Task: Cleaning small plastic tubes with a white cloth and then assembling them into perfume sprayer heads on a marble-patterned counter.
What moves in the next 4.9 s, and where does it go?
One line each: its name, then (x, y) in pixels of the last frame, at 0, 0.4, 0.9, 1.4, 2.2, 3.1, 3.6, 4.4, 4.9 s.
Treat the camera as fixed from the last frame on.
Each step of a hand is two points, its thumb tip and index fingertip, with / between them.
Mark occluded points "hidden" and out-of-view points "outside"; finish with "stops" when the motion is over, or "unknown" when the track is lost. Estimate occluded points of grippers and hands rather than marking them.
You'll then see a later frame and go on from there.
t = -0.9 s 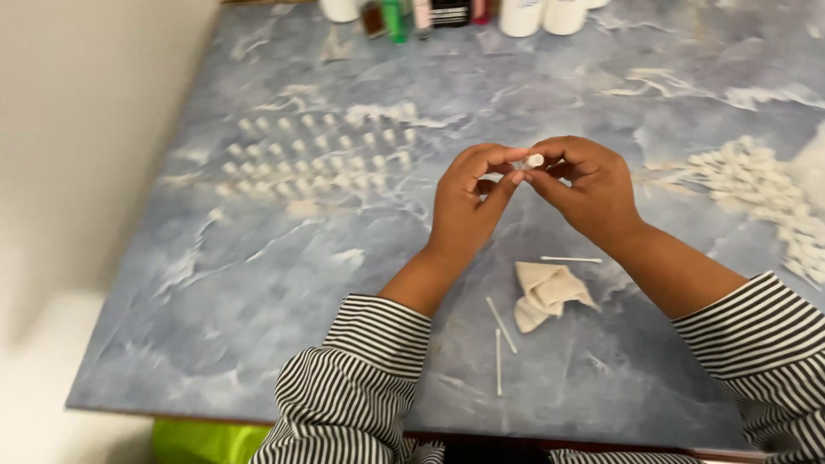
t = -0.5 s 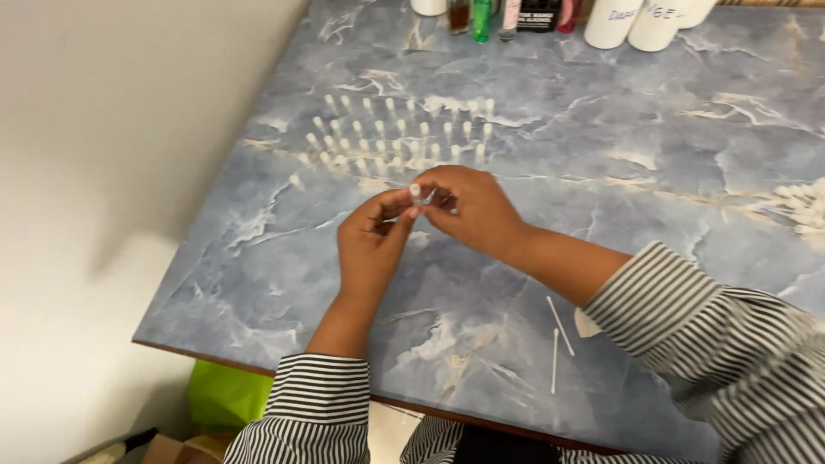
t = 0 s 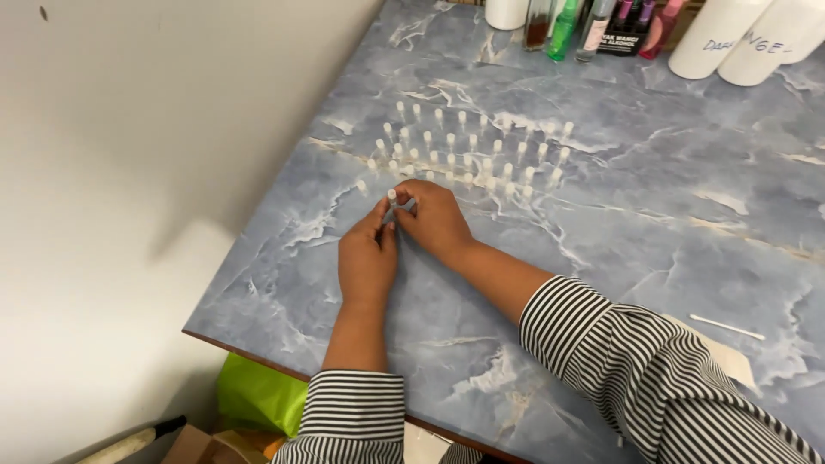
left hand: (391, 226)/(386, 200) (392, 228)/(382, 197) (390, 230)/(378, 201) (419, 230)/(404, 248) (762, 264)/(766, 242) (756, 273)/(764, 246) outside outside outside
right hand: (395, 212)/(395, 198) (394, 208)/(391, 193) (397, 208)/(393, 190) (426, 246)/(423, 227) (711, 276)/(713, 261) (724, 284)/(728, 262) outside outside outside

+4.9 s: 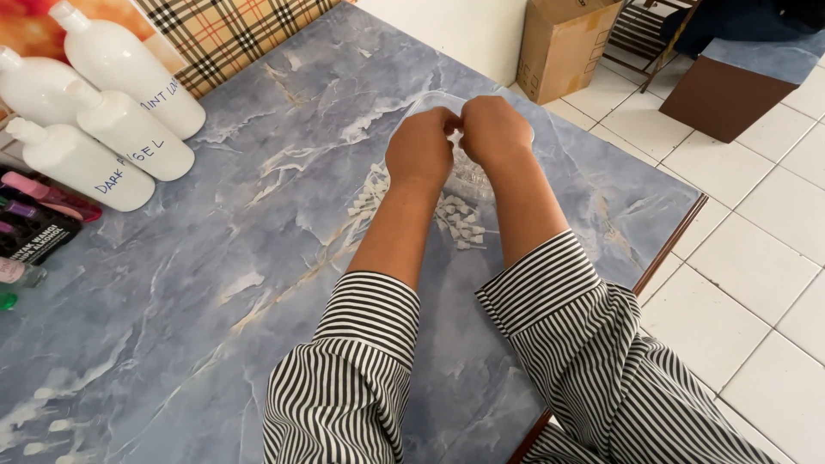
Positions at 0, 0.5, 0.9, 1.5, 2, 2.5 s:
small clear plastic tube: hidden (426, 131) (320, 236) (272, 322) (281, 326) (273, 331)
left hand: (448, 145)/(454, 122) (422, 146)/(422, 112) (321, 246)/(302, 216) (275, 327)/(253, 307) (272, 334)/(269, 330) (261, 343)/(256, 335)
right hand: (472, 139)/(471, 139) (439, 136)/(443, 134) (338, 249)/(331, 238) (287, 321)/(276, 308) (290, 323)/(278, 315) (278, 330)/(271, 321)

